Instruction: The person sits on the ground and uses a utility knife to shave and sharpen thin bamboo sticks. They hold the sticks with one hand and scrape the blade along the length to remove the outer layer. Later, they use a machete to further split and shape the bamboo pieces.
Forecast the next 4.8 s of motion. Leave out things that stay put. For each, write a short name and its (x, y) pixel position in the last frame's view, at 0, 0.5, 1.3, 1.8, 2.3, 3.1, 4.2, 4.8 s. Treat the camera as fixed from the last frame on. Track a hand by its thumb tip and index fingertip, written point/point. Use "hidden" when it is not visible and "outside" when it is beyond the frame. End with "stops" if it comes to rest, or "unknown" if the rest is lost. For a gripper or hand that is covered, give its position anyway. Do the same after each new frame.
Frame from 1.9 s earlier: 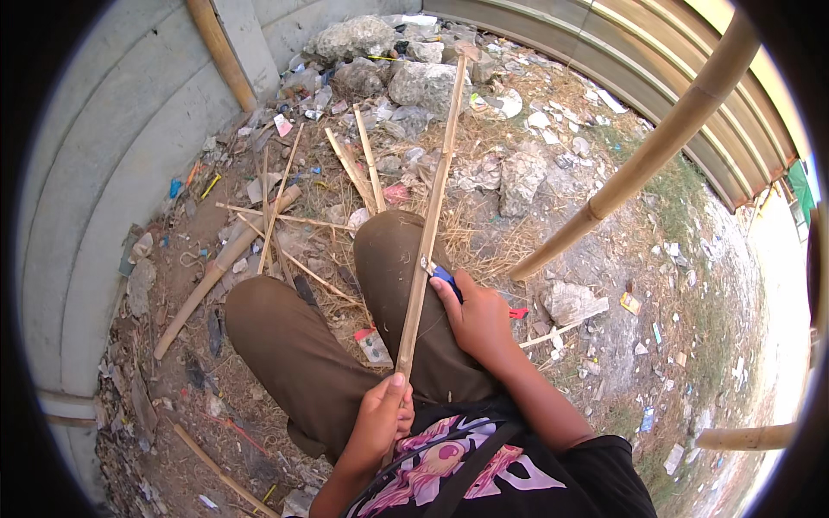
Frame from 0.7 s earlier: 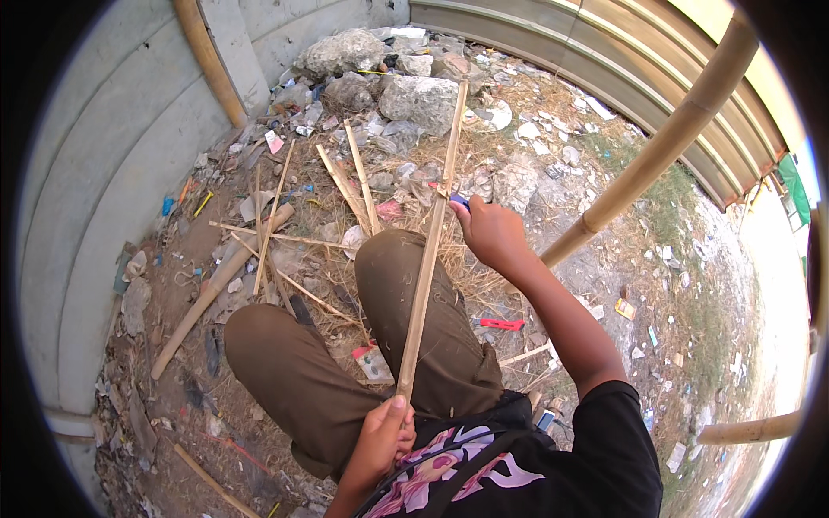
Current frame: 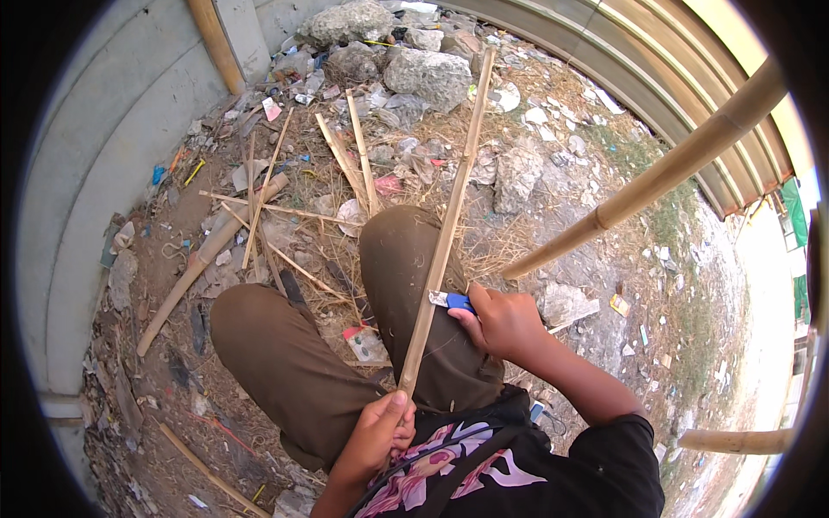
long split bamboo strip: (449, 227) (428, 219) (422, 209) (426, 228) (424, 239) (419, 235) (429, 225) (412, 229)
blue utility knife: (457, 302) (450, 217) (458, 192) (440, 295) (441, 276) (434, 276) (435, 317) (431, 240)
left hand: (401, 392)/(407, 419) (391, 383)/(401, 410) (386, 385)/(396, 410) (389, 384)/(397, 414) (388, 384)/(393, 415) (385, 381)/(393, 413) (390, 381)/(397, 411) (382, 376)/(394, 405)
right hand: (450, 318)/(480, 310) (440, 231)/(466, 230) (455, 160)/(466, 199) (436, 309)/(463, 299) (438, 290)/(464, 288) (429, 288)/(458, 282) (434, 327)/(464, 317) (423, 256)/(452, 250)

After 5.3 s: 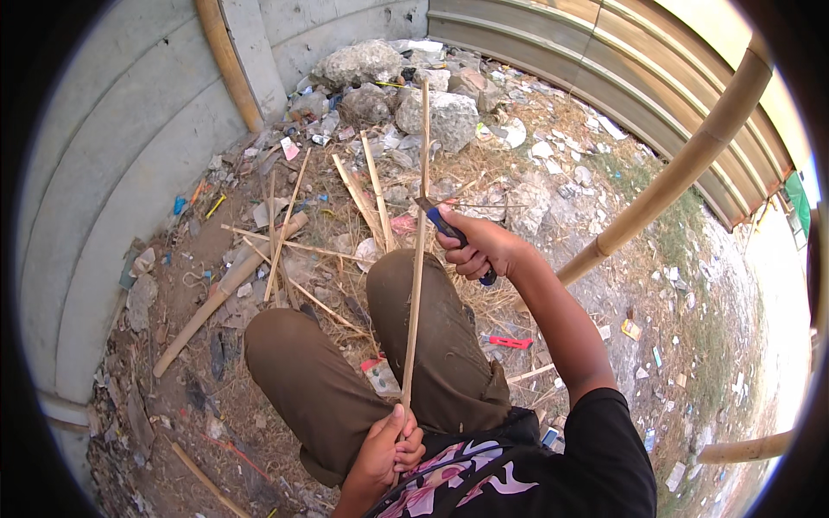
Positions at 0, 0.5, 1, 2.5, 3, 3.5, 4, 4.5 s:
long split bamboo strip: (418, 259) (435, 260) (434, 260) (435, 260) (458, 263) (454, 259) (340, 302) (227, 262)
blue utility knife: (451, 236) (450, 328) (450, 327) (479, 203) (482, 277) (480, 281) (427, 204) (432, 345)
left hand: (397, 403)/(407, 432) (404, 406)/(412, 435) (409, 405)/(415, 434) (416, 417)/(422, 444) (411, 414)/(421, 443) (410, 414)/(419, 442) (330, 405)/(332, 363) (221, 245)/(235, 222)
right hand: (446, 210)/(464, 239) (447, 338)/(475, 329) (447, 341)/(477, 331) (488, 206)/(505, 227) (484, 279)/(500, 289) (475, 294)/(497, 288) (438, 216)/(441, 222) (394, 325)/(395, 319)

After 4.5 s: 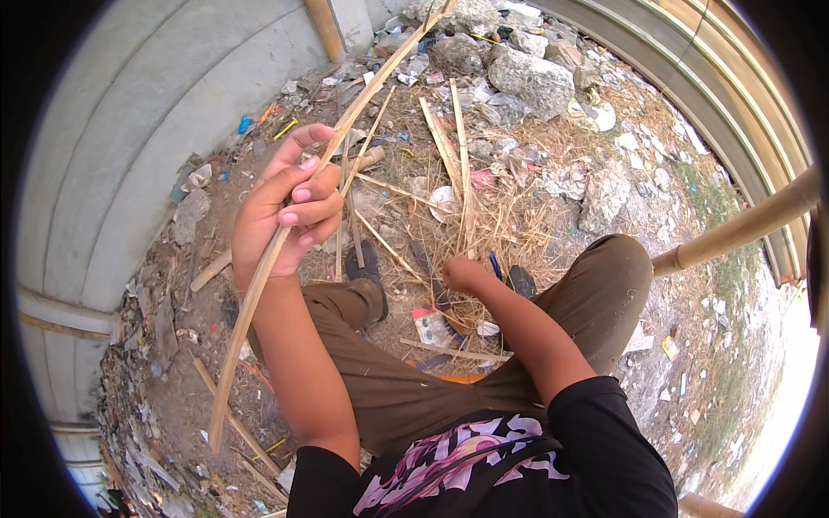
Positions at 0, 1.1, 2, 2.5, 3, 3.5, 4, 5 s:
long split bamboo strip: (311, 181) (328, 180) (284, 155) (231, 144) (326, 104) (226, 210) (273, 182) (293, 137)
dark-bladed machete: (429, 272) (425, 273) (426, 267) (579, 116) (423, 260) (416, 291) (432, 294) (511, 168)
left hand: (307, 162)/(327, 140) (321, 178)/(327, 173) (293, 151)/(335, 170) (251, 144)/(295, 139) (319, 113)/(376, 136) (235, 193)/(287, 124) (223, 231)/(323, 225) (216, 89)/(282, 121)
right hand: (452, 280)/(454, 274) (450, 339)/(449, 334) (432, 271)/(434, 276) (518, 246)/(524, 242) (434, 300)/(446, 314) (427, 310)/(440, 317) (444, 320)/(458, 334) (440, 287)/(455, 312)

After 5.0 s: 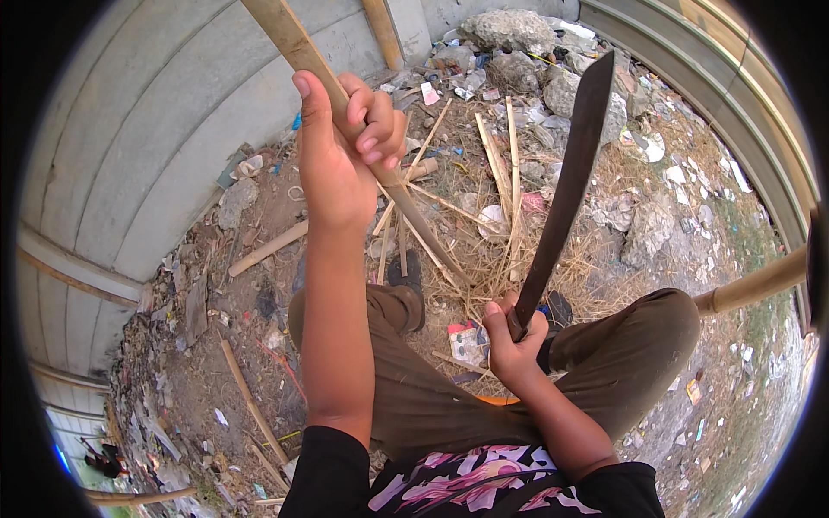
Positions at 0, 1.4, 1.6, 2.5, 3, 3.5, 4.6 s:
long split bamboo strip: (363, 136) (327, 151) (331, 154) (354, 143) (378, 141) (378, 140) (364, 159)
dark-bladed machete: (570, 194) (465, 236) (609, 198) (492, 255) (480, 265) (496, 272) (474, 249)
left hand: (287, 76)/(353, 119) (270, 87)/(316, 122) (274, 88)/(320, 124) (307, 69)/(347, 118) (334, 59)/(368, 108) (333, 58)/(364, 103) (296, 68)/(333, 114)
right hand: (486, 305)/(496, 332) (477, 305)/(488, 326) (478, 296)/(488, 324) (485, 305)/(489, 322) (473, 313)/(479, 326) (476, 314)/(485, 323) (459, 307)/(465, 317)

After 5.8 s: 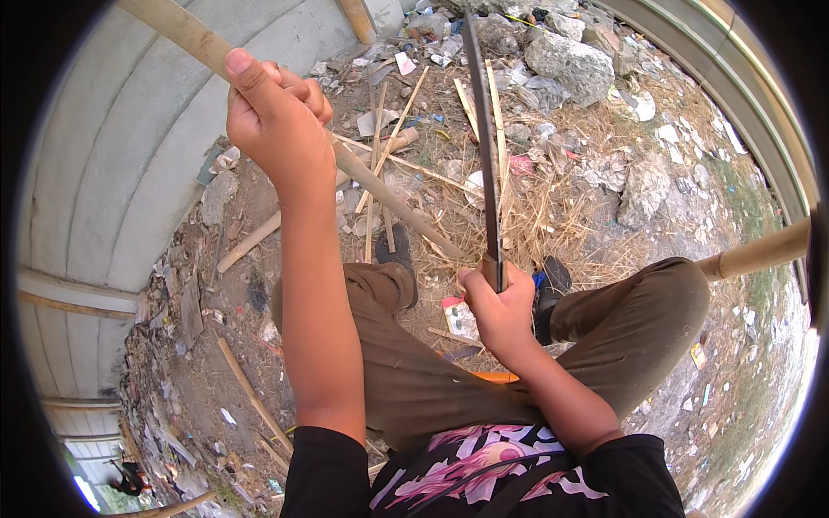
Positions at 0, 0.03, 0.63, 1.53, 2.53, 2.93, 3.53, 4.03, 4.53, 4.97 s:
dark-bladed machete: (487, 155) (522, 144) (584, 149) (447, 194) (474, 291) (516, 140) (443, 215) (478, 302) (499, 149) (445, 259)
left hand: (229, 51)/(276, 97) (229, 49)/(276, 94) (229, 47)/(278, 81) (222, 51)/(269, 91) (234, 41)/(280, 80) (239, 39)/(288, 71) (233, 47)/(283, 78) (229, 50)/(275, 75) stops
right hand: (469, 276)/(479, 298) (475, 275)/(485, 298) (479, 254)/(490, 284) (451, 271)/(462, 286) (478, 311)/(482, 318) (457, 252)/(477, 281) (462, 276)/(479, 286) (468, 317)/(470, 325) (466, 262)/(473, 283) (445, 295)/(453, 308)

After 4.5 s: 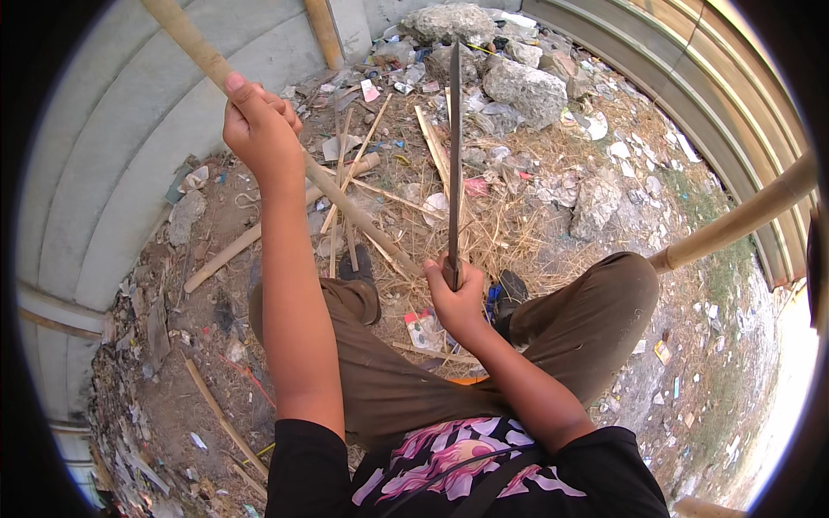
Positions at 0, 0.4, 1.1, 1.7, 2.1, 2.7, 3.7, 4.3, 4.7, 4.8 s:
long split bamboo strip: (291, 145) (298, 147) (317, 125) (354, 121) (345, 128) (366, 123) (323, 127) (328, 128) (318, 133) (326, 132)
dark-bladed machete: (455, 168) (406, 274) (441, 207) (414, 236) (493, 164) (493, 180) (485, 140) (567, 135) (443, 165) (501, 120)
left hand: (232, 72)/(265, 99) (228, 76)/(266, 100) (233, 66)/(289, 84) (282, 41)/(315, 80) (269, 37)/(300, 92) (293, 31)/(327, 95) (244, 62)/(289, 108) (253, 54)/(300, 103) (240, 56)/(285, 101) (250, 47)/(294, 94)
right hand: (426, 271)/(433, 290) (407, 308)/(416, 321) (423, 273)/(430, 286) (413, 286)/(420, 299) (438, 261)/(447, 281) (436, 279)/(440, 297) (441, 255)/(458, 290) (444, 238)/(460, 272) (447, 248)/(459, 268) (465, 222)/(478, 251)

